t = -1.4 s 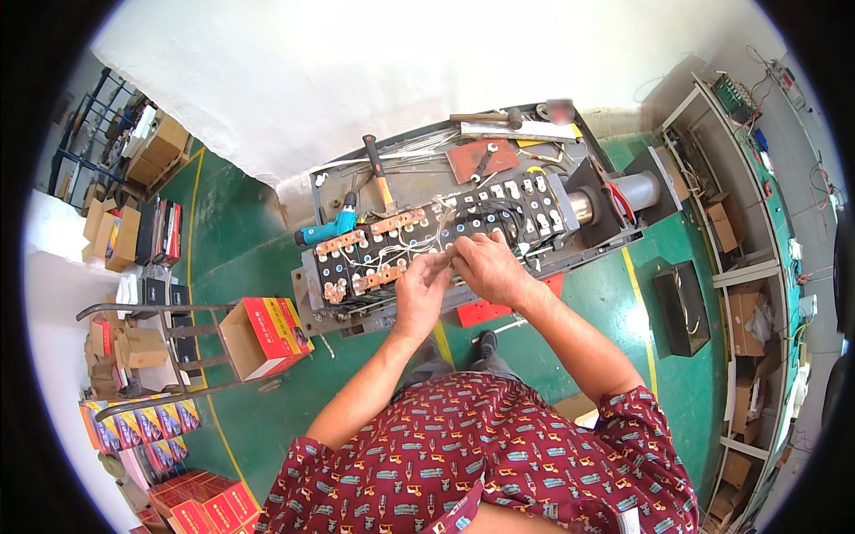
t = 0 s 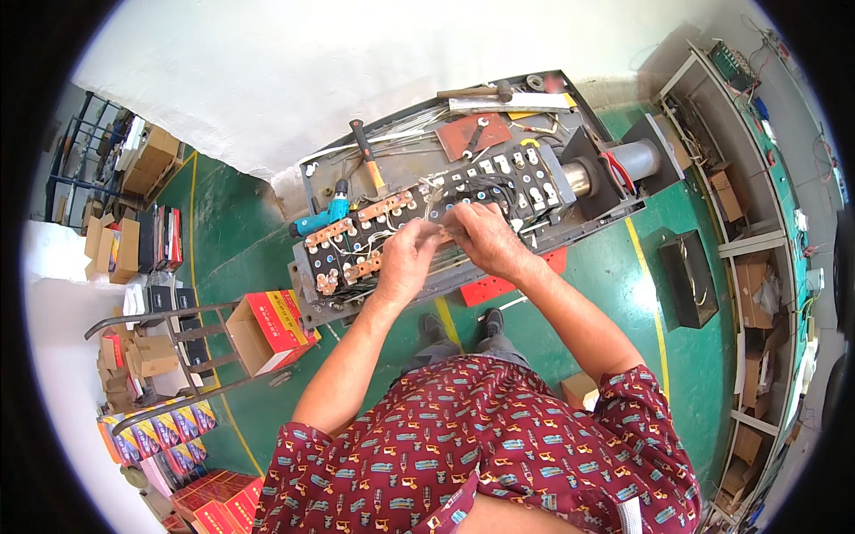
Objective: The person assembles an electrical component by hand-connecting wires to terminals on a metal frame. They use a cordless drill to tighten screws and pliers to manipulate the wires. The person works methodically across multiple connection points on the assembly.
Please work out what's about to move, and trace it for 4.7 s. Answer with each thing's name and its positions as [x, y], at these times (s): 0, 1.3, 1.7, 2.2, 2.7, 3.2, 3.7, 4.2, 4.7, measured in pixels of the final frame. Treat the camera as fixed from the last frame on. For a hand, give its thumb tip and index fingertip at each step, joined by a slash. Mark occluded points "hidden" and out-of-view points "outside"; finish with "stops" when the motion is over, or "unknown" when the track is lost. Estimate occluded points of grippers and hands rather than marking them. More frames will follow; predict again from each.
left hand: [436, 239]/[434, 232] [458, 231]/[458, 222] [447, 224]/[450, 215] [414, 247]/[415, 240] [435, 254]/[423, 239] stops
right hand: [456, 234]/[453, 223] [462, 236]/[455, 199] [465, 236]/[455, 204] [465, 241]/[458, 222] [462, 243]/[456, 227] [463, 242]/[457, 229] [463, 246]/[452, 237] [469, 237]/[461, 224] [465, 221]/[458, 209]

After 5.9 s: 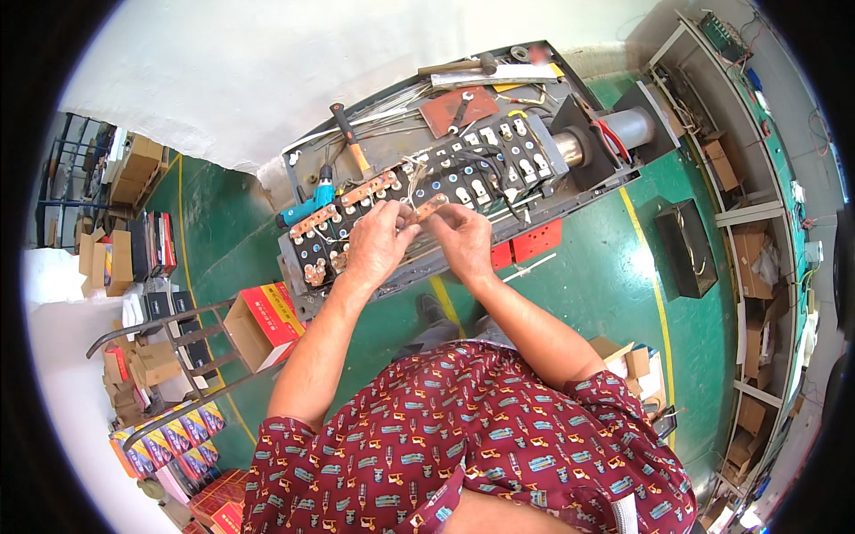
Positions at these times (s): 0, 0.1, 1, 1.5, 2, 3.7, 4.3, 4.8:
left hand: [415, 232]/[405, 217] [415, 232]/[405, 217] [415, 233]/[407, 219] [415, 234]/[408, 219] [399, 240]/[397, 224] [403, 238]/[398, 230] stops
right hand: [434, 218]/[434, 212] [434, 217]/[434, 214] [459, 246]/[467, 245] [451, 209]/[448, 197] [449, 209]/[449, 204] [454, 210]/[453, 207] [453, 211]/[454, 208] [457, 214]/[452, 200]

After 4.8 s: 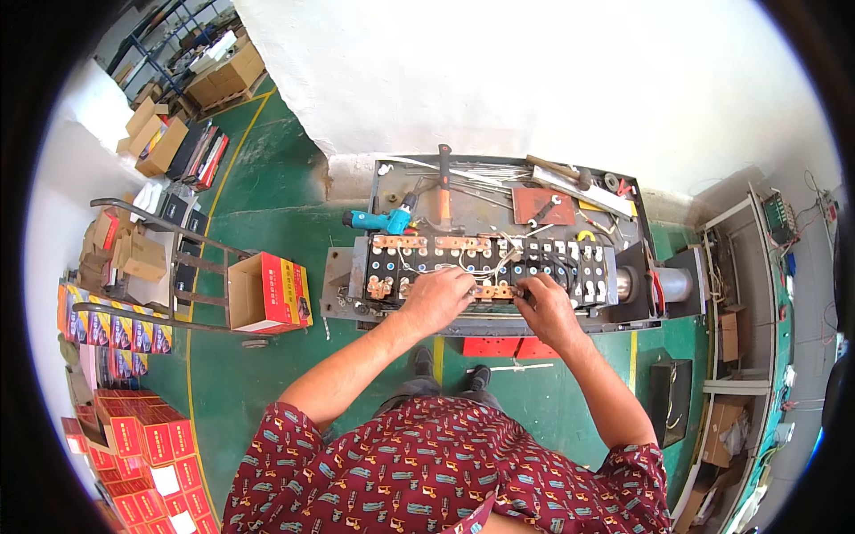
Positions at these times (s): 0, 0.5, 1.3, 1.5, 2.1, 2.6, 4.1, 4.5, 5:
teal cordless drill: [397, 220] [394, 222] [388, 221] [349, 184] [226, 256] [262, 251] [462, 311] [449, 317] [497, 291]
red-handled long-nose pliers: [656, 287] [656, 287] [656, 287] [656, 287] [651, 283] [587, 370] [642, 334] [645, 341] [581, 387]
left hand: [470, 299]/[468, 289] [366, 225]/[372, 207] [364, 222]/[378, 199] [345, 197]/[345, 182] [259, 250]/[263, 233] [305, 267]/[315, 238] [506, 334]/[493, 288] [503, 336]/[493, 304] [560, 337]/[549, 306]
right hand: [519, 300]/[522, 286] [557, 344]/[561, 338] [534, 395]/[537, 393] [580, 375]/[586, 371] [646, 288]/[658, 292] [571, 375]/[574, 375] [632, 348]/[635, 344] [631, 355]/[636, 349] [571, 414]/[549, 418]

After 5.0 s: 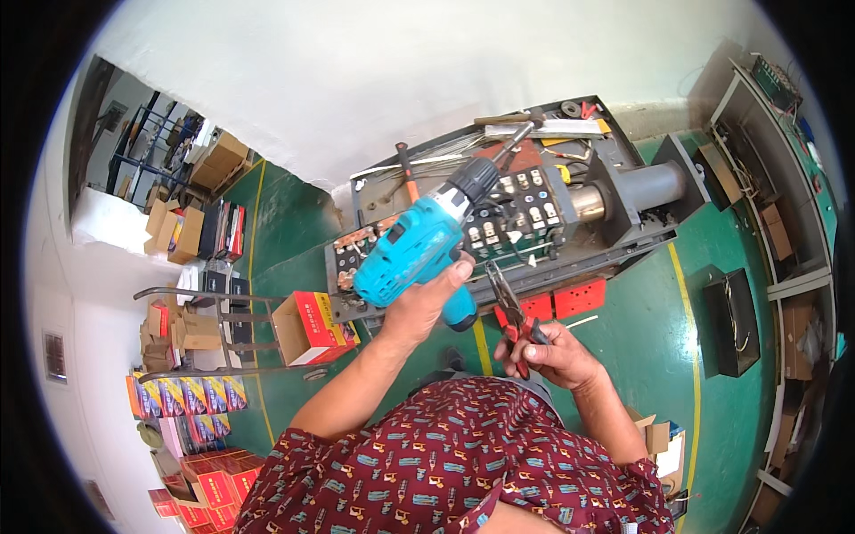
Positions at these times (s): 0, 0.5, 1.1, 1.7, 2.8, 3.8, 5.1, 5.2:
teal cordless drill: [414, 247] [321, 267] [321, 262] [371, 204] [386, 175] [386, 172] [376, 174] [373, 172]
red-handled long-nose pliers: [516, 316] [397, 333] [393, 330] [462, 300] [450, 287] [450, 280] stops
left hand: [466, 268]/[456, 243] [358, 285]/[351, 261] [347, 280]/[350, 259] [382, 238]/[376, 228] [388, 209]/[380, 196] [388, 212]/[380, 196] [379, 214]/[370, 197] [378, 214]/[366, 196]
right hand: [529, 351]/[515, 362] [406, 360]/[399, 356] [395, 355]/[396, 339] [458, 308]/[450, 302] [440, 292]/[431, 289] [435, 289]/[429, 290] [442, 294]/[433, 293] [442, 294]/[434, 293]

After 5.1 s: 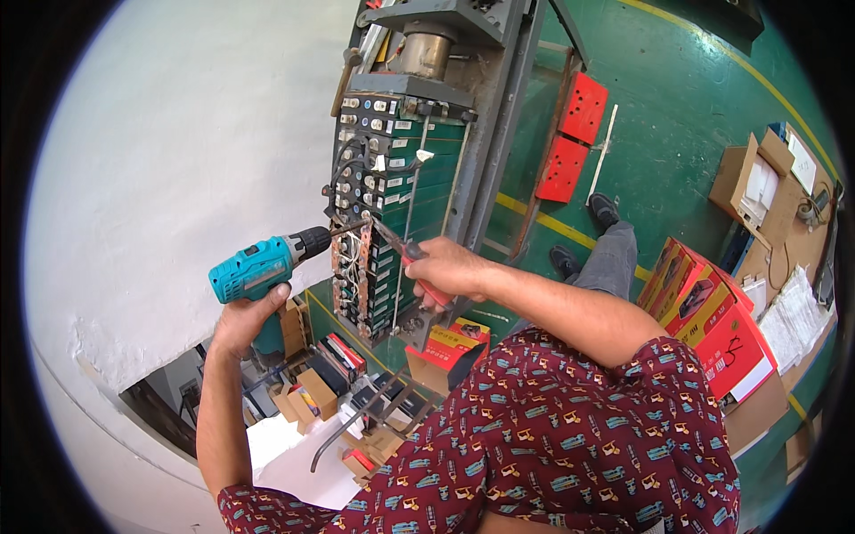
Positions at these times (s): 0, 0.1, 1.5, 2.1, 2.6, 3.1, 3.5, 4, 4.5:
teal cordless drill: [256, 271] [256, 271] [284, 279] [287, 282] [285, 281] [289, 280] [289, 287] [298, 309] [308, 338]
red-handled long-nose pliers: [405, 250] [406, 250] [531, 154] [544, 4] [540, 2] [557, 4] [525, 65] [401, 315] [390, 354]
left hand: [286, 289]/[281, 281] [287, 288]/[280, 283] [308, 297]/[305, 276] [311, 301]/[304, 277] [308, 300]/[302, 275] [310, 300]/[305, 277] [313, 303]/[307, 271] [324, 315]/[318, 291] [338, 339]/[324, 319]
right hand: [408, 271]/[410, 275] [409, 271]/[410, 274] [543, 181]/[532, 171] [579, 19]/[568, 11] [569, 10]/[562, 6] [584, 15]/[579, 10] [557, 102]/[541, 95] [439, 349]/[424, 348] [418, 379]/[403, 371]

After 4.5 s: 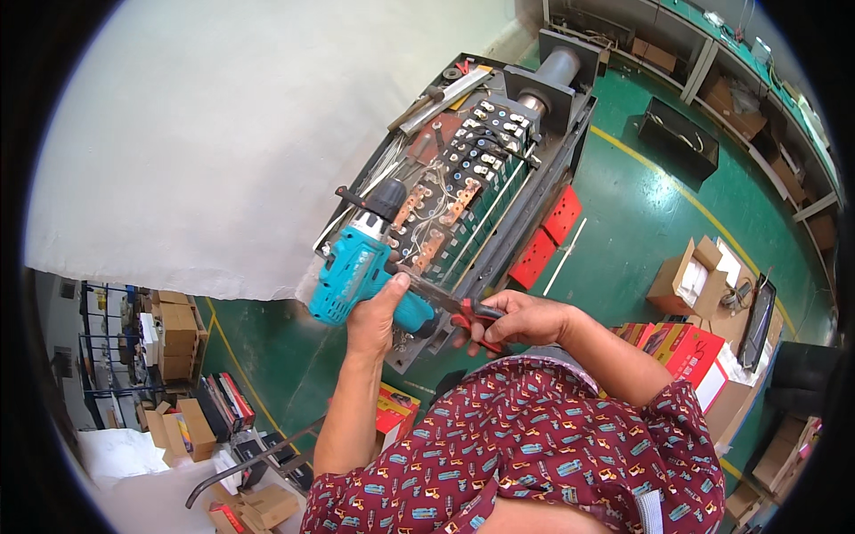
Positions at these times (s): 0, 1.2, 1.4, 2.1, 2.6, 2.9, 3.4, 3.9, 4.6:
teal cordless drill: [354, 270] [357, 197] [362, 188] [357, 184] [350, 181] [352, 184] [360, 186] [368, 187] [382, 190]
red-handled long-nose pliers: [460, 308] [458, 270] [456, 267] [454, 266] [451, 264] [453, 266] [454, 265] [460, 266] [475, 257]
left hand: [404, 276]/[388, 254] [382, 227]/[364, 227] [384, 224]/[366, 224] [379, 217]/[359, 217] [372, 215]/[354, 211] [374, 218]/[355, 213] [381, 223]/[361, 220] [387, 226]/[379, 220] [403, 225]/[403, 212]
right hand: [489, 338]/[465, 333] [462, 285]/[452, 284] [459, 283]/[448, 282] [457, 282]/[447, 283] [454, 280]/[445, 282] [454, 283]/[446, 287] [457, 283]/[449, 285] [465, 287]/[454, 280] [496, 280]/[477, 269]

